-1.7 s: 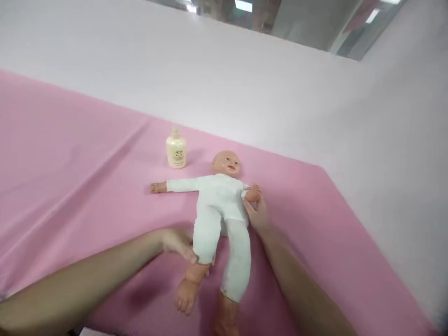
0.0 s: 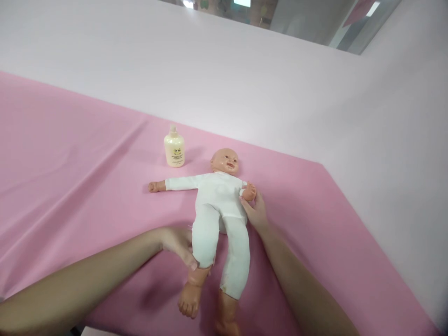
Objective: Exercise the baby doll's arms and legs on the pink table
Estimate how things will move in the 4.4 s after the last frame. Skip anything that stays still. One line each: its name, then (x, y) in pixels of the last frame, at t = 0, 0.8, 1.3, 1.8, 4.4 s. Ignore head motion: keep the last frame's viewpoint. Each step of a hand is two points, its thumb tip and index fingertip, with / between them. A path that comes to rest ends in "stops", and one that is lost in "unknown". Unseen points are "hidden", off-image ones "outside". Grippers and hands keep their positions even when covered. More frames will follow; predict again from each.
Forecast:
right hand: (239, 195)/(242, 184) (239, 195)/(242, 186) (239, 195)/(241, 187) (239, 195)/(241, 187) (257, 189)/(265, 179)

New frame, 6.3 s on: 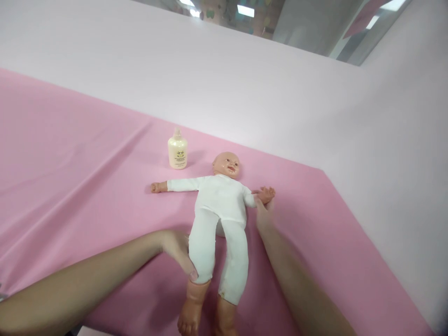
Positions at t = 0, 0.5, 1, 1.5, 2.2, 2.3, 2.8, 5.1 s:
right hand: (254, 193)/(256, 190) (236, 206)/(237, 198) (273, 189)/(267, 192) (262, 191)/(275, 187) (275, 196)/(286, 194) (275, 197)/(291, 195) (211, 186)/(210, 175) (173, 185)/(168, 175)

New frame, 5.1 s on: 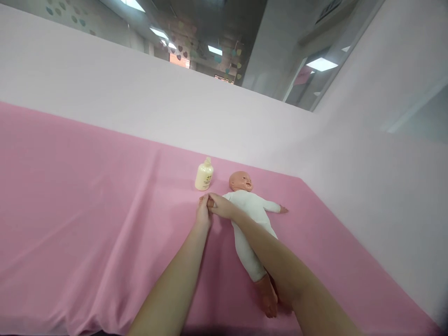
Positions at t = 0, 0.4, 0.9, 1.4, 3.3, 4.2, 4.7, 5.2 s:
baby doll in white suit: (250, 215) (249, 220) (248, 217) (247, 214) (260, 218) (260, 213) (259, 213) (254, 213)
left hand: (209, 190)/(207, 196) (204, 188)/(199, 193) (194, 187)/(199, 194) (192, 192)/(207, 191) (237, 195)/(228, 191) (242, 203)/(238, 197) (213, 186)/(216, 190) (247, 203)/(238, 196)
right hand: (209, 207)/(202, 198) (235, 216)/(229, 207) (251, 216)/(245, 206) (261, 219)/(255, 209) (292, 265)/(278, 278) (286, 260)/(270, 261) (314, 279)/(282, 274) unknown

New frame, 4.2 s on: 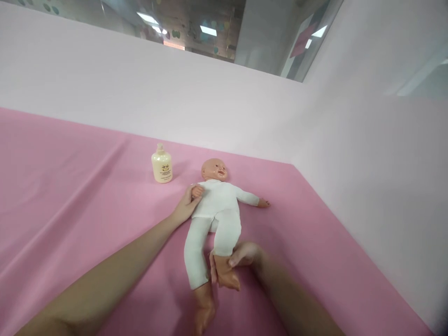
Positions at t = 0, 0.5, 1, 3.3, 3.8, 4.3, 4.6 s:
left hand: (201, 195)/(199, 188) (169, 176)/(177, 181) (202, 195)/(199, 187) (204, 198)/(202, 188) unknown
right hand: (231, 265)/(216, 265) (257, 293)/(225, 282) unknown

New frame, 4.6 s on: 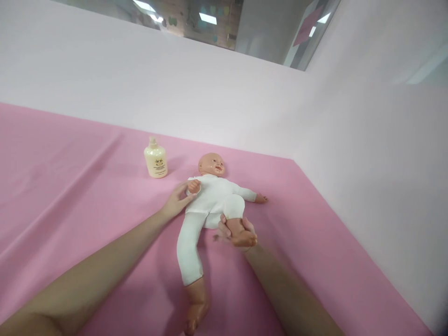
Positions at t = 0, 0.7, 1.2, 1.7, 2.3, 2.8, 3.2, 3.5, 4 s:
left hand: (198, 192)/(195, 184) (190, 183)/(188, 179) (177, 175)/(180, 180) (195, 188)/(191, 186) (191, 185)/(189, 183) (169, 172)/(175, 178) (180, 181)/(182, 178) (197, 200)/(198, 188) (197, 195)/(192, 187)
right hand: (243, 216)/(223, 223) (240, 214)/(219, 219) (227, 251)/(210, 258) (231, 221)/(215, 228) (235, 216)/(219, 225) (226, 262)/(208, 267) (235, 265)/(211, 263) (237, 215)/(222, 225) (235, 215)/(220, 227)

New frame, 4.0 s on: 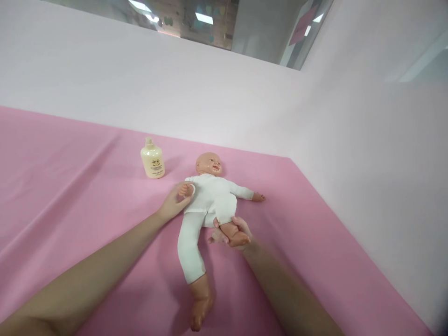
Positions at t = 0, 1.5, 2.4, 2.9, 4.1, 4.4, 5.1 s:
left hand: (195, 195)/(190, 186) (188, 185)/(184, 183) (186, 183)/(183, 182) (186, 183)/(184, 182) (187, 183)/(184, 181) (190, 187)/(186, 188) (195, 195)/(191, 190)
right hand: (232, 214)/(217, 226) (220, 233)/(206, 237) (220, 245)/(205, 250) (219, 244)/(204, 250) (218, 247)/(203, 251) (222, 239)/(205, 245) (225, 206)/(216, 222)

